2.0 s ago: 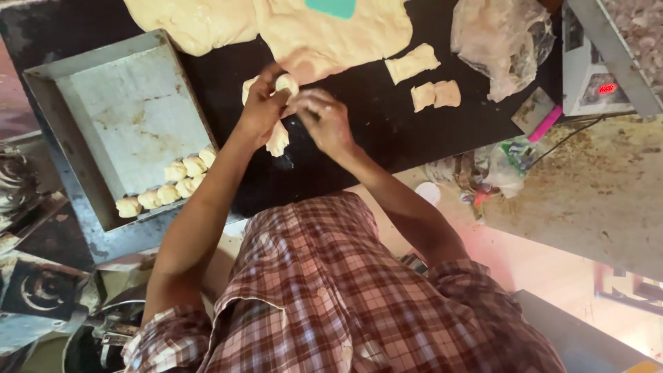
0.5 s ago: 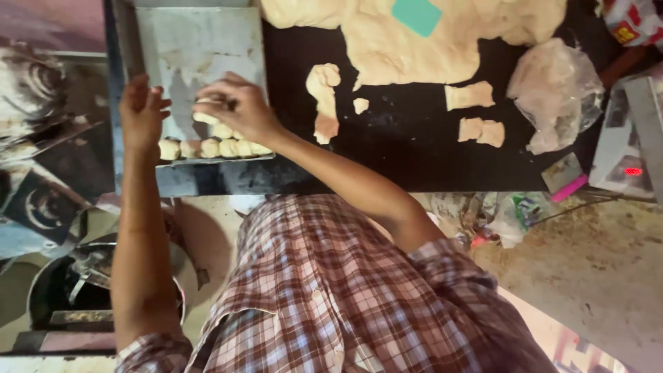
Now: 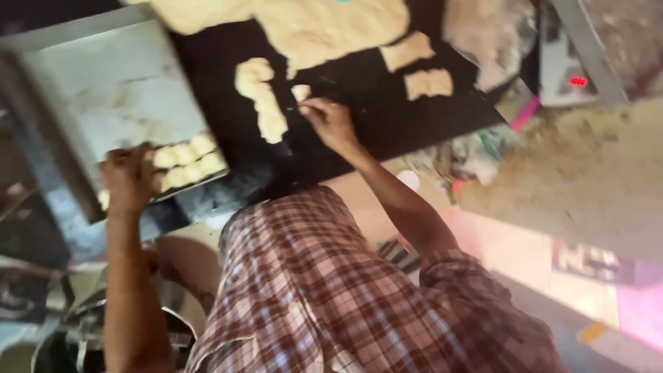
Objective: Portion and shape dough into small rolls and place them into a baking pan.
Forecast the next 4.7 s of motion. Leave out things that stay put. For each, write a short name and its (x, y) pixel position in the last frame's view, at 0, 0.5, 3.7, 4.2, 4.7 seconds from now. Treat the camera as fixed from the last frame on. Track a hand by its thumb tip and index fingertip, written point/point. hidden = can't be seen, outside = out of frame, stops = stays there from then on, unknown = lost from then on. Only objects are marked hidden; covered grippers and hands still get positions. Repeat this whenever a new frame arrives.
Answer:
small dough roll: (164, 157) (23, 243) stops
left hand: (153, 160)/(149, 149) (239, 117)/(234, 107) unknown
right hand: (302, 108)/(301, 103) (396, 76)/(393, 70) (107, 196)/(103, 189) (81, 210)/(78, 203) (122, 207)/(119, 199)

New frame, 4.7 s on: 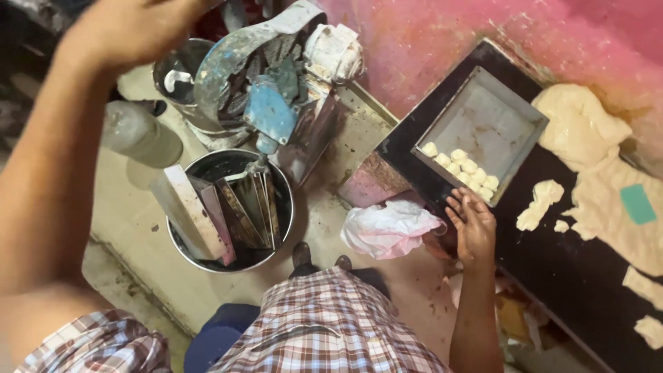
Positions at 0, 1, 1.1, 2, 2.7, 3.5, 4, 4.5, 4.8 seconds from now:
small dough roll: hidden outside outside outside outside (602, 251) (601, 255) outside outside
right hand: (467, 199)/(462, 191) (543, 259)/(548, 254) (528, 248)/(537, 242) (515, 248)/(531, 238) (528, 238)/(549, 226) (516, 249)/(524, 233) (526, 243)/(536, 233) (531, 249)/(537, 244) (537, 240)/(533, 219)

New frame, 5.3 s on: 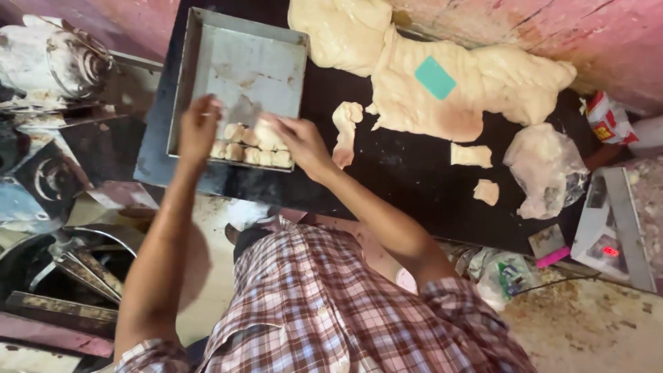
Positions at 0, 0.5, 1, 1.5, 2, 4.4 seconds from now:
small dough roll: (214, 107) (208, 136) (203, 161) stops
long dough strip: (345, 133) (345, 133) (360, 145) (383, 171) (396, 165) (375, 166)
flat rectangular dough piece: (470, 155) (470, 155) (470, 155) (470, 155) (470, 155) (393, 197)
left hand: (223, 107)/(219, 96) (256, 138)/(262, 125) (342, 165)/(340, 150) (357, 175)/(364, 157) (383, 173)/(386, 161) (369, 202)/(374, 189)
right hand: (276, 124)/(266, 115) (312, 127)/(308, 122) (376, 120)/(379, 108) (408, 180)/(401, 177) (413, 175)/(407, 160) unknown

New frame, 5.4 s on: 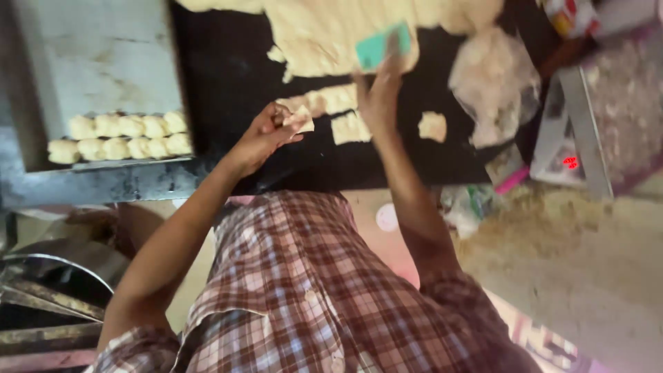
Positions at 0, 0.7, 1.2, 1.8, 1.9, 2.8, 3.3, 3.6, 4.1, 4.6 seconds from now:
flat rectangular dough piece: (351, 128) (351, 128) (322, 130) (383, 126) stops
small dough roll: (299, 120) outside outside (333, 160) (355, 163) (320, 117) (341, 96) (353, 103) (346, 75) (248, 59)
left hand: (289, 124)/(288, 117) outside (108, 368)/(110, 368) (298, 151)/(302, 140) (317, 147)/(320, 137) (295, 120)/(294, 83) (312, 108)/(320, 98) (315, 113)/(324, 98) (311, 64)/(322, 58) (237, 66)/(242, 50)
right hand: (349, 69)/(379, 41) (282, 56)/(271, 40) (326, 130)/(321, 125) (395, 194)/(401, 194) (372, 177)/(379, 172) (344, 92)/(351, 73) (310, 126)/(314, 110) (325, 103)/(335, 81) (319, 90)/(318, 78) (333, 98)/(334, 85)

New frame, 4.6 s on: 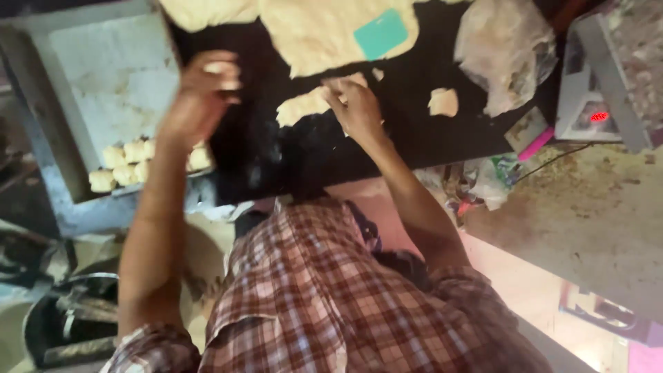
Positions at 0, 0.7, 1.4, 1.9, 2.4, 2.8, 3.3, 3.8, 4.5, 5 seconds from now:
flat rectangular dough piece: (363, 118) (363, 118) (363, 118) (363, 118) (363, 118) (363, 118) (363, 118) (322, 128) (277, 94) (292, 76)
small dough roll: (222, 74) (77, 166) stops
small dough roll: hidden (297, 102) (281, 81) (262, 70) (286, 97) (249, 89) (191, 118) (173, 118) stops
left hand: (226, 79)/(229, 63) (292, 98)/(287, 66) (290, 71)/(286, 49) (279, 76)/(269, 45) (292, 88)/(300, 69) (267, 76)/(275, 57) (191, 121)/(190, 105) (297, 121)/(296, 100) (287, 102)/(277, 79) (302, 82)/(310, 64)
right hand: (325, 95)/(325, 82) (308, 92)/(301, 77) (299, 92)/(294, 76) (299, 106)/(306, 79) (305, 100)/(300, 85) (273, 105)/(274, 76) (222, 116)/(183, 104) (333, 119)/(335, 113) (328, 70)/(327, 60) (316, 97)/(306, 76)

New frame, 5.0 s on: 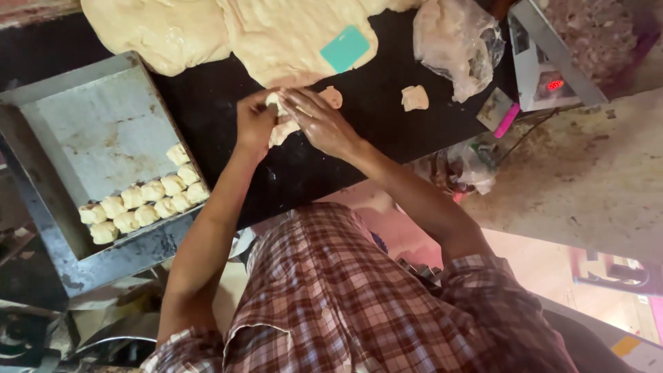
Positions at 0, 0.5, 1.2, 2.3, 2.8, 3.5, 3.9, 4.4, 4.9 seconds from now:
teal dough scraper: (345, 49) (345, 49) (345, 49) (345, 49) (345, 49) (333, 53) (312, 76) (278, 88) (324, 84)
long dough strip: (300, 119) (300, 119) (300, 119) (300, 119) (300, 119) (298, 118) (296, 133) (280, 127) (294, 122)
flat rectangular dough piece: (277, 102) (281, 107) (291, 115) (176, 141) (174, 153) (145, 174) stops
left hand: (284, 110)/(289, 94) (283, 113)/(274, 102) (287, 114)/(285, 106) (181, 143)/(182, 125) (170, 158)/(171, 147) (274, 138)/(265, 131) (265, 140)/(259, 136) (265, 144)/(257, 133) (240, 109)/(232, 95)
right hand: (300, 121)/(288, 104) (289, 115)/(285, 97) (341, 122)/(338, 117) (194, 147)/(177, 143) (193, 120)/(183, 109) (328, 70)/(349, 47) (312, 73)/(325, 56) (280, 110)/(287, 87) (314, 71)/(328, 54)

